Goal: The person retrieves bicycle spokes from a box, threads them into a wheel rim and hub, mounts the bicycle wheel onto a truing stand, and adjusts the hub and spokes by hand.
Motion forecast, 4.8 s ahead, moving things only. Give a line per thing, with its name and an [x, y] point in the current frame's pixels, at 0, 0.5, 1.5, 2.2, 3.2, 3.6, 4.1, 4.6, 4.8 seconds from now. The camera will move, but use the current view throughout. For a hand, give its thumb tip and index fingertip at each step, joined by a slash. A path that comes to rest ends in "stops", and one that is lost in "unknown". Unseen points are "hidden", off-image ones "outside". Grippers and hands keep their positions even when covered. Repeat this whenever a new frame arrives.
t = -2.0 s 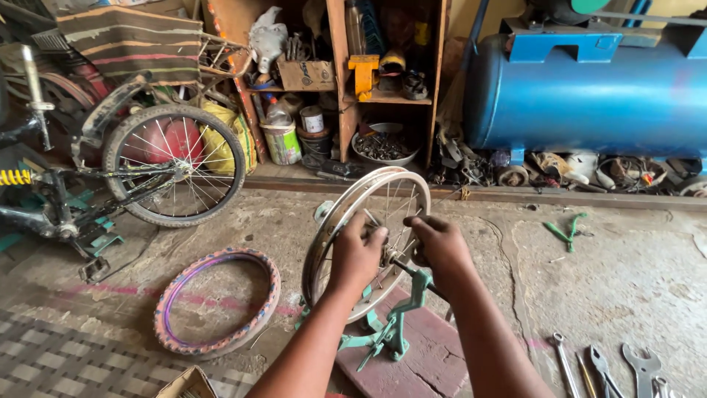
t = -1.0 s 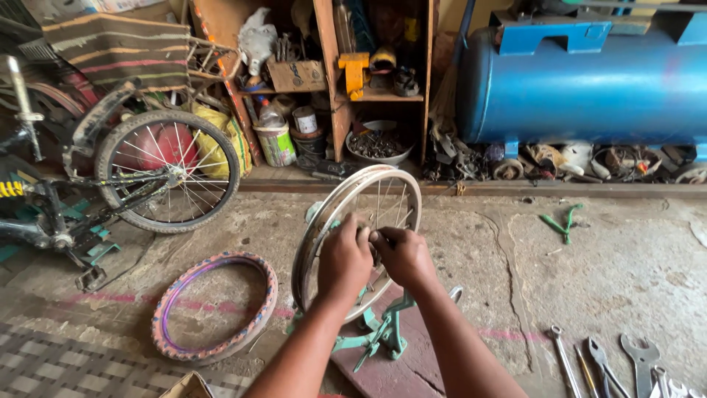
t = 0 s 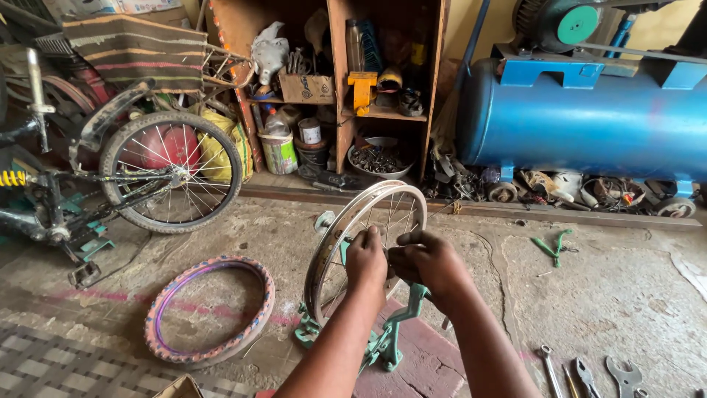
silver spoked bicycle wheel without tire: [366, 255] [364, 257] [342, 266] [345, 269] [350, 270] [347, 268] [339, 263] [354, 268] [355, 270]
left hand: [372, 229]/[383, 234] [376, 231]/[387, 240] [372, 228]/[382, 227] [376, 228]/[387, 231] [378, 227]/[390, 233] [378, 226]/[394, 236] [376, 232]/[377, 228] [332, 218]/[371, 233] [344, 203]/[351, 207]
right hand: [411, 246]/[401, 240] [416, 218]/[406, 222] [345, 206]/[346, 195] [360, 215]/[357, 206] [364, 215]/[370, 207] [357, 214]/[370, 212] [364, 197]/[371, 194] [356, 285]/[342, 253] [357, 239]/[358, 228]

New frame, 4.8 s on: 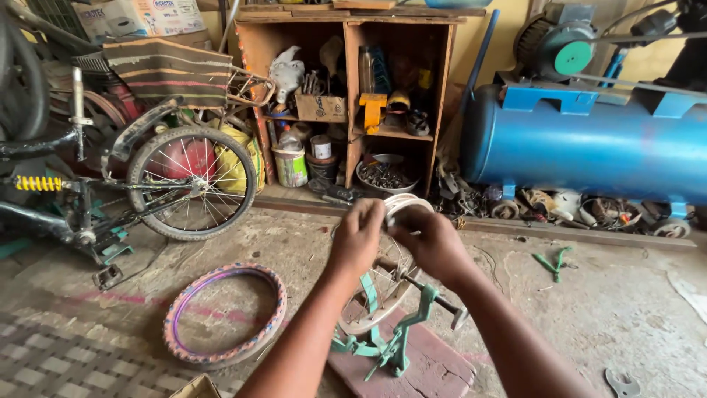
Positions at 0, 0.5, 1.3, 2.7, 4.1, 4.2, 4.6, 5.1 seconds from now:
silver spoked bicycle wheel without tire: [384, 265] [387, 258] [392, 266] [387, 250] [390, 259] [385, 260] [385, 252] [384, 251]
small round metal spoke wrench: [390, 221] [388, 225] [391, 230] [397, 201] [400, 233] [394, 233] [396, 212] [392, 204]
left hand: [376, 203]/[380, 208] [372, 236]/[373, 207] [385, 232]/[383, 211] [386, 201]/[388, 184] [382, 212]/[384, 192] [381, 211]/[384, 192] [368, 206]/[369, 187] [363, 210]/[363, 189]
right hand: [388, 236]/[388, 226] [393, 230]/[392, 228] [396, 226]/[392, 223] [404, 200]/[407, 198] [414, 226]/[409, 219] [407, 229]/[405, 220] [398, 204]/[397, 204] [399, 206]/[397, 200]

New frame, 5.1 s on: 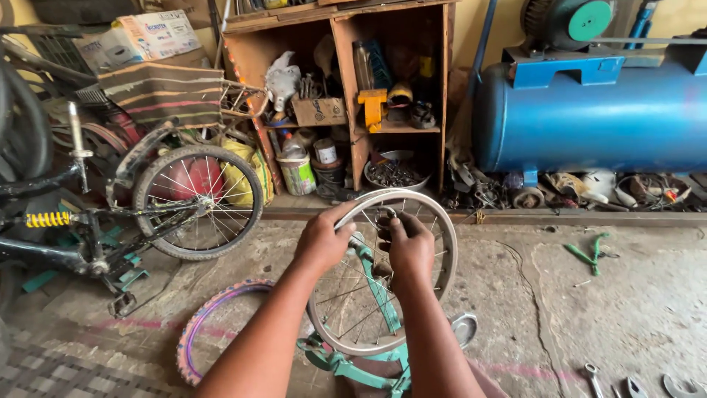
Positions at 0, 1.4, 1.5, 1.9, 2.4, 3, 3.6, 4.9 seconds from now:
small round metal spoke wrench: [387, 217] [391, 219] [391, 217] [390, 218] [390, 218] [412, 215] [392, 246] [402, 211]
left hand: [355, 226]/[353, 203] [358, 205]/[360, 198] [357, 205]/[357, 197] [353, 208]/[359, 201] [355, 206]/[358, 201] [356, 206]/[359, 200] [352, 211]/[356, 204] [346, 213]/[348, 207]
right hand: [395, 219]/[393, 212] [399, 225]/[395, 220] [399, 224]/[395, 220] [398, 225]/[394, 220] [398, 225]/[394, 220] [417, 218]/[412, 218] [380, 248]/[388, 244] [393, 219]/[400, 196]

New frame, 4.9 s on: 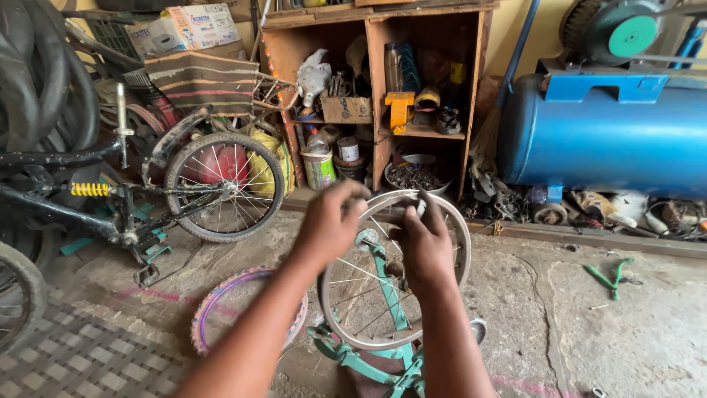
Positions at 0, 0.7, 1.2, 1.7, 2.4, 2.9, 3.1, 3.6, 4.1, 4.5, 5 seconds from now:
small round metal spoke wrench: [420, 207] [333, 217] [347, 230] [352, 232] [354, 234] [393, 212] [388, 217] [374, 217] [376, 219] [372, 220] [370, 219]
left hand: [367, 203]/[369, 198] [325, 224]/[333, 225] [333, 239]/[336, 230] [336, 238]/[343, 236] [345, 248]/[351, 253] [348, 231]/[342, 218] [354, 223]/[352, 196] [356, 226]/[359, 204] [356, 232]/[359, 207] stops
right hand: [410, 213]/[419, 193] [337, 236]/[344, 197] [359, 240]/[354, 237] [366, 241]/[358, 234] [370, 241]/[364, 238] [384, 226]/[389, 225] [382, 226]/[390, 220] [380, 218]/[383, 215] [365, 227]/[385, 215] [373, 228]/[378, 220] [365, 229]/[378, 209]

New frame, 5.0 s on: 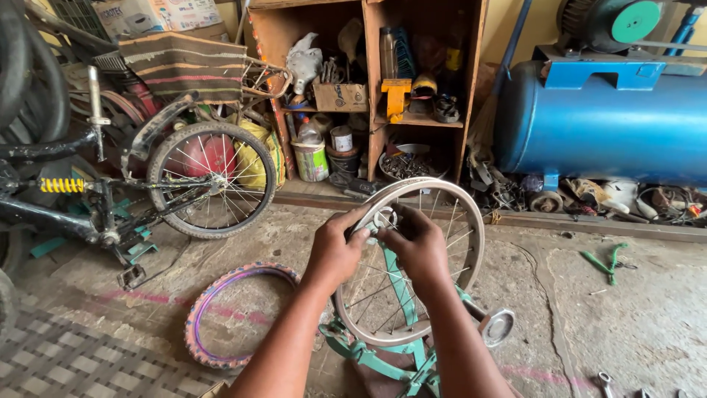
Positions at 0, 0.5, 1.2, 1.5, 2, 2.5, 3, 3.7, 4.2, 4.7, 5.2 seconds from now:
right hand: [382, 230]/[394, 207] [377, 231]/[393, 211] [380, 231]/[385, 220] [380, 232]/[395, 217] [379, 231]/[399, 221] [378, 233]/[398, 220] [376, 234]/[397, 221] [371, 233]/[388, 213] [376, 236]/[392, 225] [371, 241]/[391, 212] [375, 233]/[397, 222]

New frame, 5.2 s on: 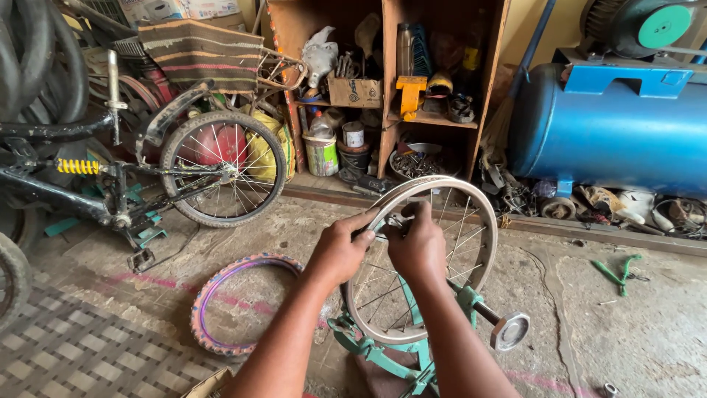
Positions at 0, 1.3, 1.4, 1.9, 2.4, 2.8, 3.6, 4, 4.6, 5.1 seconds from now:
silver spoked bicycle wheel without tire: [419, 260] [419, 260] [419, 260] [422, 252] [418, 260] [422, 262] [419, 264] [419, 266] [425, 295] [447, 331]
small round metal spoke wrench: [395, 221] [391, 222] [393, 222] [406, 218] [410, 226] [391, 233] [468, 259] [510, 273] [524, 264] hidden
green truing stand on a wooden base: [421, 350] [421, 350] [421, 350] [421, 350] [421, 350] [421, 350] [421, 350] [420, 365] [431, 357] [421, 366]
left hand: [374, 233]/[375, 210] [372, 236]/[377, 208] [371, 236]/[376, 208] [366, 241]/[369, 210] [363, 251]/[366, 221] [364, 256]/[369, 226] [364, 258]/[359, 215] [372, 264]/[365, 239] outside/[413, 392] outside
right hand: [385, 225]/[408, 215] [381, 234]/[397, 218] [382, 235]/[397, 221] [405, 227]/[411, 224] [410, 237]/[414, 232] [387, 249]/[394, 235] [438, 231]/[448, 228] [507, 282]/[516, 283] [527, 268]/[533, 266] [495, 302]/[498, 300]

